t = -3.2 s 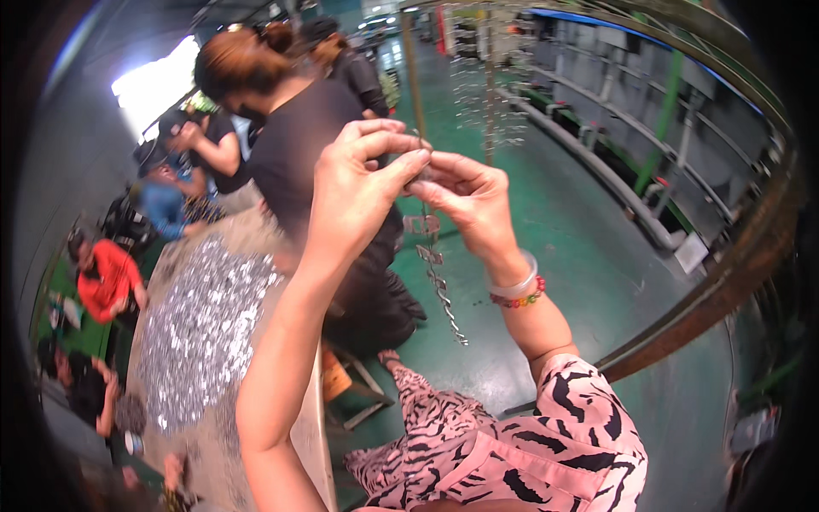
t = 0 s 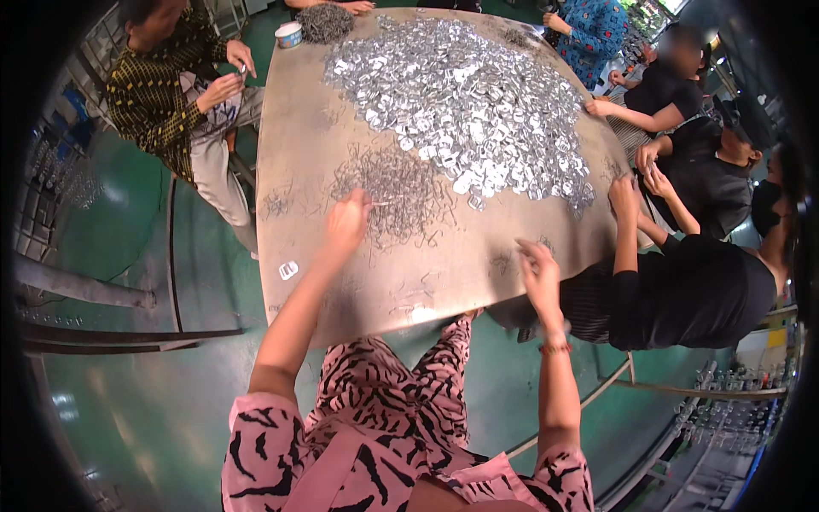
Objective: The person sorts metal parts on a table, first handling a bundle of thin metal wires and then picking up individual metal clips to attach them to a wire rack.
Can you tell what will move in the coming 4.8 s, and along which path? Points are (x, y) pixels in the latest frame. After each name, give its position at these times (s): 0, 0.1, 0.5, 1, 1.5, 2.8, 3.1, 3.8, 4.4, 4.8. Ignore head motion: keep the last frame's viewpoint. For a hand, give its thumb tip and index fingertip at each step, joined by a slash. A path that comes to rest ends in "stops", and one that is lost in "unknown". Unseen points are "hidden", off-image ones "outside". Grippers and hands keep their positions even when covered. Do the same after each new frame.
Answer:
short chain of metal buckles and wire hooks: hidden hidden (466, 229) (458, 316) hidden (497, 328) (503, 331) (497, 353) (491, 354) (458, 359)
left hand: (367, 211)/(363, 211) (364, 210)/(362, 208) (414, 260)/(415, 255) (459, 313)/(456, 304) (461, 348)/(461, 342) (480, 345)/(478, 336) (444, 241)/(437, 240) (450, 261)/(448, 258) (484, 348)/(485, 342) (456, 360)/(457, 353)
right hand: (513, 253)/(509, 238) (492, 232)/(490, 215) (473, 233)/(474, 222) (460, 322)/(464, 310) (467, 197)/(464, 189) (507, 333)/(511, 322) (515, 338)/(517, 328) (508, 355)/(511, 346) (508, 346)/(508, 339) (465, 236)/(468, 232)

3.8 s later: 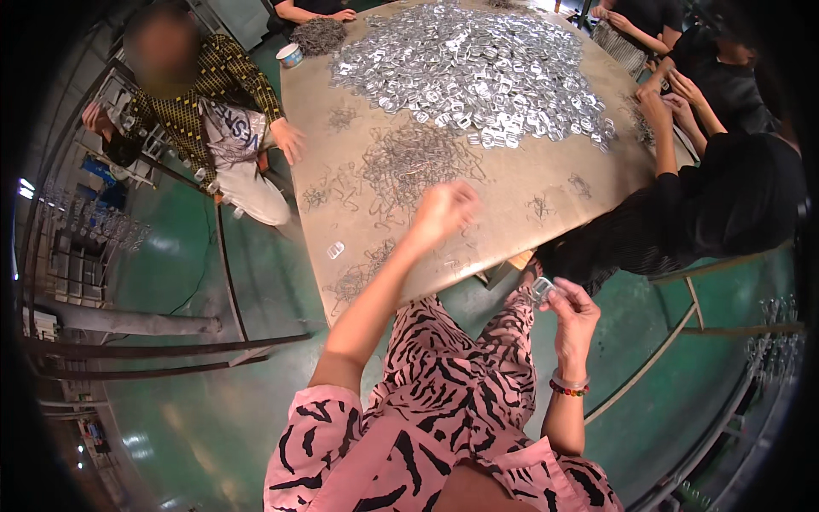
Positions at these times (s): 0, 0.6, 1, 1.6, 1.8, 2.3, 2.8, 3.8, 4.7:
short chain of metal buckles and wire hooks: (541, 291) (531, 289) (500, 301) hidden hidden hidden hidden (542, 259) (542, 266)
left hand: (477, 206)/(474, 205) (523, 283)/(523, 277) (499, 301)/(498, 294) (503, 311)/(499, 306) (501, 340)/(498, 333) (500, 357)/(503, 350) (515, 318)/(519, 309) (538, 272)/(536, 264) (439, 171)/(438, 166)
right hand: (552, 292)/(554, 282) (548, 279)/(546, 271) (494, 187)/(496, 184) (519, 144)/(522, 144) (419, 226)/(411, 223) (456, 167)/(460, 167) (507, 146)/(516, 141) (552, 266)/(554, 252) (556, 272)/(560, 261)

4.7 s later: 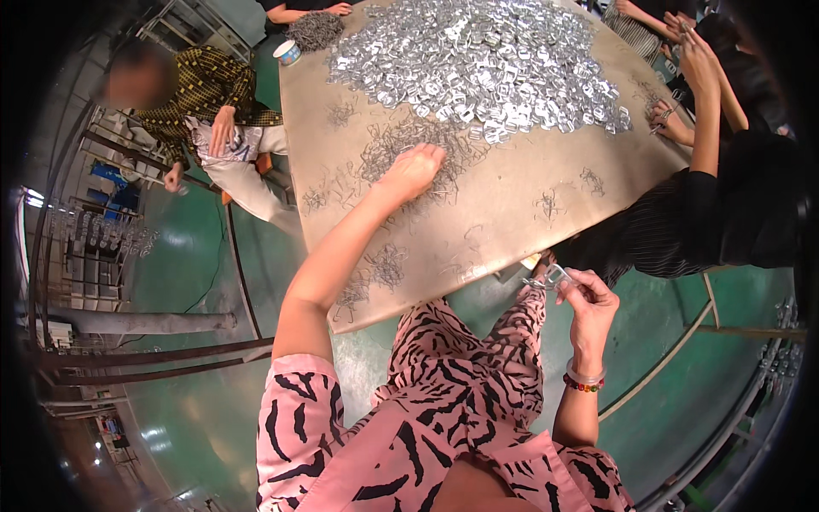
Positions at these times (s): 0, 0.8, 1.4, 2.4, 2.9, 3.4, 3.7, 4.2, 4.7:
short chain of metal buckles and wire hooks: (548, 276) (542, 305) hidden (492, 304) (496, 296) (508, 298) (502, 284) (531, 273) (536, 273)
silver metal buckle: hidden hidden hidden hidden hidden (520, 171) (526, 234) (533, 269) hidden
left hand: (439, 169)/(438, 164) (535, 309)/(534, 301) (522, 302)/(525, 294) (514, 309)/(514, 301) (506, 297)/(509, 290) (508, 290)/(511, 283) (512, 279)/(511, 271) (519, 287)/(517, 277) (471, 164)/(469, 159)
right hand: (563, 283)/(567, 272) (542, 307)/(548, 299) (482, 156)/(480, 121) (534, 130)/(529, 103) (533, 174)/(530, 169) (521, 190)/(520, 183) (536, 236)/(532, 219) (543, 279)/(547, 267) (548, 285)/(552, 275)

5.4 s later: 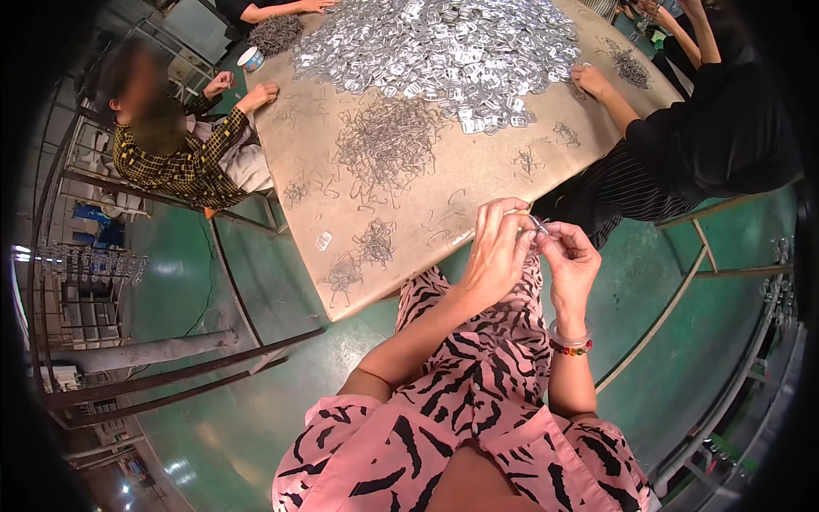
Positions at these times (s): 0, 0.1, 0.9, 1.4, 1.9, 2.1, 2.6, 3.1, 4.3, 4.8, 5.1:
short chain of metal buckles and wire hooks: (537, 228) (535, 227) (488, 230) (526, 205) (524, 214) (530, 209) (529, 232) (530, 239) (530, 205) (513, 227) (503, 236)
left hand: (531, 232)/(528, 223) (528, 234)/(527, 223) (493, 227)/(492, 223) (518, 217)/(516, 208) (451, 135)/(448, 134) (441, 132)/(434, 133) (441, 129)/(441, 126) (522, 241)/(521, 233) (521, 221)/(520, 215) (470, 217)/(465, 200) (412, 188)/(406, 187)
right hand: (542, 237)/(546, 227) (539, 236)/(544, 228) (481, 130)/(477, 125) (536, 207)/(539, 192) (544, 215)/(546, 205) (547, 217)/(549, 208) (544, 230)/(549, 216) (529, 246)/(534, 238) (543, 203)/(546, 183) (532, 230)/(536, 218) (523, 240)/(524, 230)

